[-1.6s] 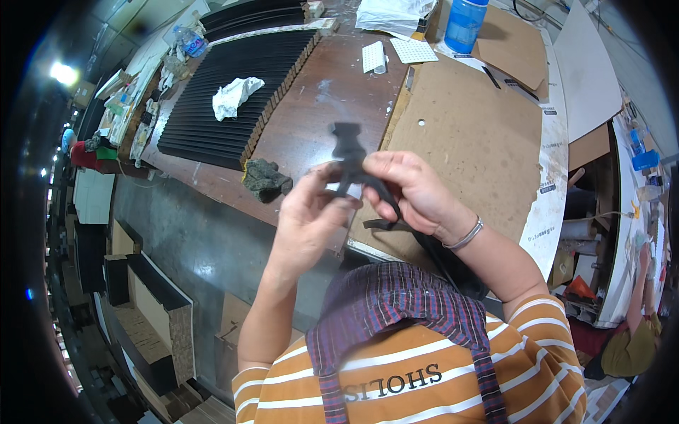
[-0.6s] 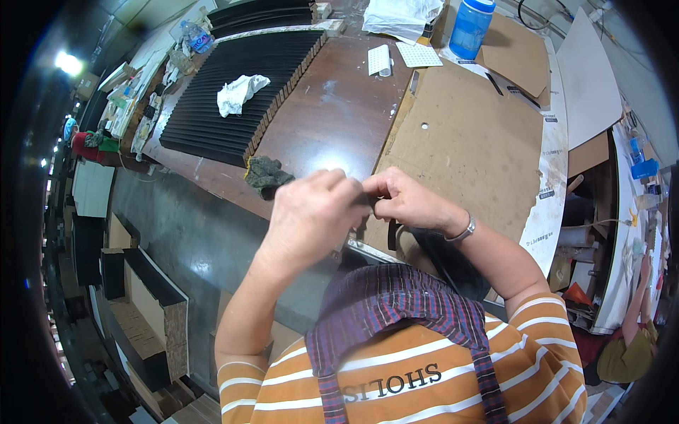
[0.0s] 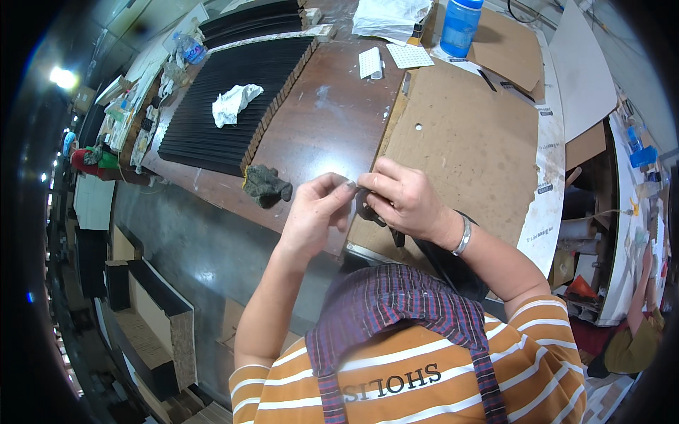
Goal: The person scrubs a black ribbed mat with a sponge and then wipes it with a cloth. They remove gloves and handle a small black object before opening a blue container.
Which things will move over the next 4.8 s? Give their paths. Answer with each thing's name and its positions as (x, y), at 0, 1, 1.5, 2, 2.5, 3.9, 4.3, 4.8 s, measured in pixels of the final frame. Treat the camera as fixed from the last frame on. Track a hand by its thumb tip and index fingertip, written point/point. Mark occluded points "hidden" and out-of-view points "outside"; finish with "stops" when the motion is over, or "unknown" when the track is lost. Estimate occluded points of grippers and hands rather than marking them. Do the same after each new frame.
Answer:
left hand: (351, 183)/(343, 185) (350, 204)/(348, 191) (346, 207)/(334, 207) (313, 218)/(314, 218) (347, 251)/(339, 247) (356, 204)/(351, 195) (350, 211)/(346, 204) (333, 215)/(321, 192)
right hand: (369, 193)/(370, 183) (361, 204)/(357, 198) (369, 200)/(360, 189) (393, 200)/(396, 197) (375, 188)/(364, 198) (373, 212)/(379, 221) (376, 200)/(377, 212) (381, 216)/(379, 210)

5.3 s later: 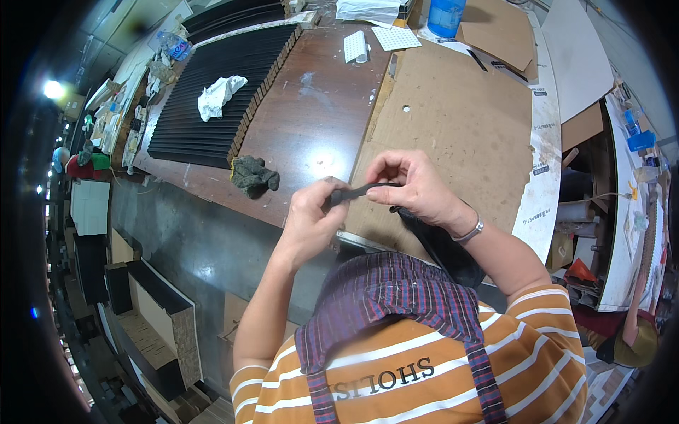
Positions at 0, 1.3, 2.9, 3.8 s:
black waist pouch with buckle strap: (446, 250) (452, 252) (450, 233) (425, 228)
left hand: (344, 206)/(347, 195) (324, 222)/(303, 223) (335, 190)/(336, 174) (327, 374)/(324, 371)
right hand: (367, 193)/(368, 184) (344, 230)/(340, 220) (408, 122)/(405, 137) (356, 175)/(361, 180)

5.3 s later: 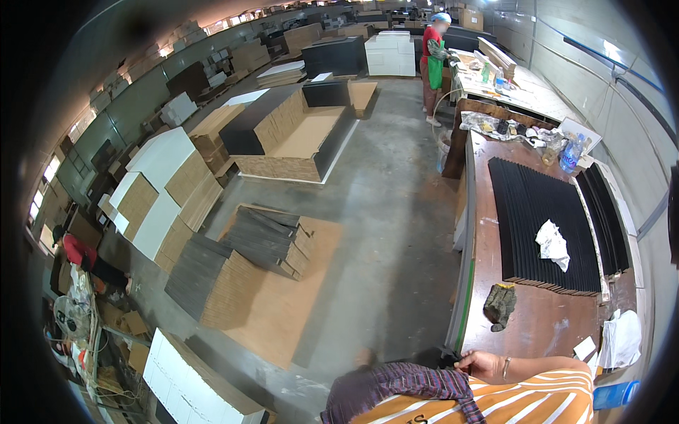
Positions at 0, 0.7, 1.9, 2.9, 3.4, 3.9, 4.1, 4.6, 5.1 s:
black waist pouch with buckle strap: (437, 358) (441, 353) outside (399, 346) (369, 362) (380, 367) (383, 364) (381, 359) (390, 368)
left hand: (340, 379)/(336, 373) (339, 383)/(333, 377) outside outside (292, 402)/(287, 394) (360, 366)/(357, 355) (365, 362)/(364, 346) (369, 363)/(377, 342) (366, 366)/(365, 349)
right hand: (454, 363)/(460, 363) (448, 361)/(451, 360) (462, 306)/(465, 304) (406, 349)/(413, 362) (367, 368)/(371, 374) (384, 380)/(384, 362) (389, 375)/(393, 361) (378, 370)/(387, 354) (386, 376)/(405, 368)

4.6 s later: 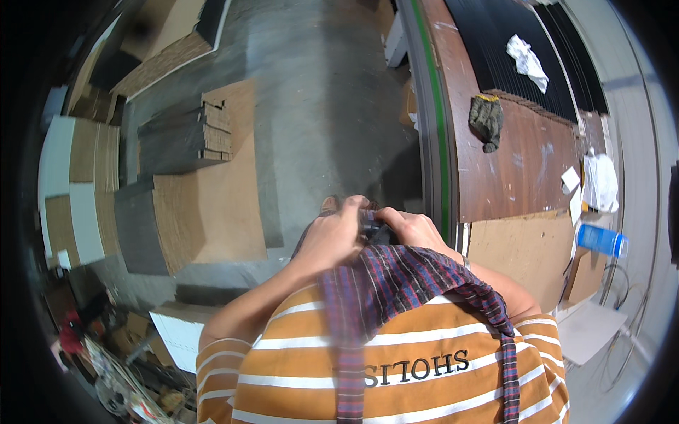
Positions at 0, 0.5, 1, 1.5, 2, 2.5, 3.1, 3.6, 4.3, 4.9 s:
black waist pouch with buckle strap: (371, 227) (386, 234) (435, 206) hidden hidden hidden hidden hidden hidden hidden
blue bottle with white handled lid: (602, 241) (602, 241) (602, 241) (602, 241) (602, 241) (599, 241) (625, 245) (544, 264) (516, 261) (535, 253)
left hand: (357, 237)/(355, 204) (356, 242)/(345, 220) (416, 203)/(423, 202) (427, 160)/(422, 159) (512, 187)/(513, 188) (502, 207)/(504, 204) (522, 214)/(535, 202) (558, 248)/(572, 256) (529, 242)/(564, 283) (538, 254)/(566, 249)
right hand: (377, 246)/(377, 220) (388, 249)/(405, 229) (442, 222)/(452, 212) (464, 196)/(465, 188) (521, 258)/(515, 254) (627, 258)/(619, 252) (646, 253)/(643, 256) (637, 264)/(627, 271) (617, 305)/(613, 319) (614, 290)/(588, 301)

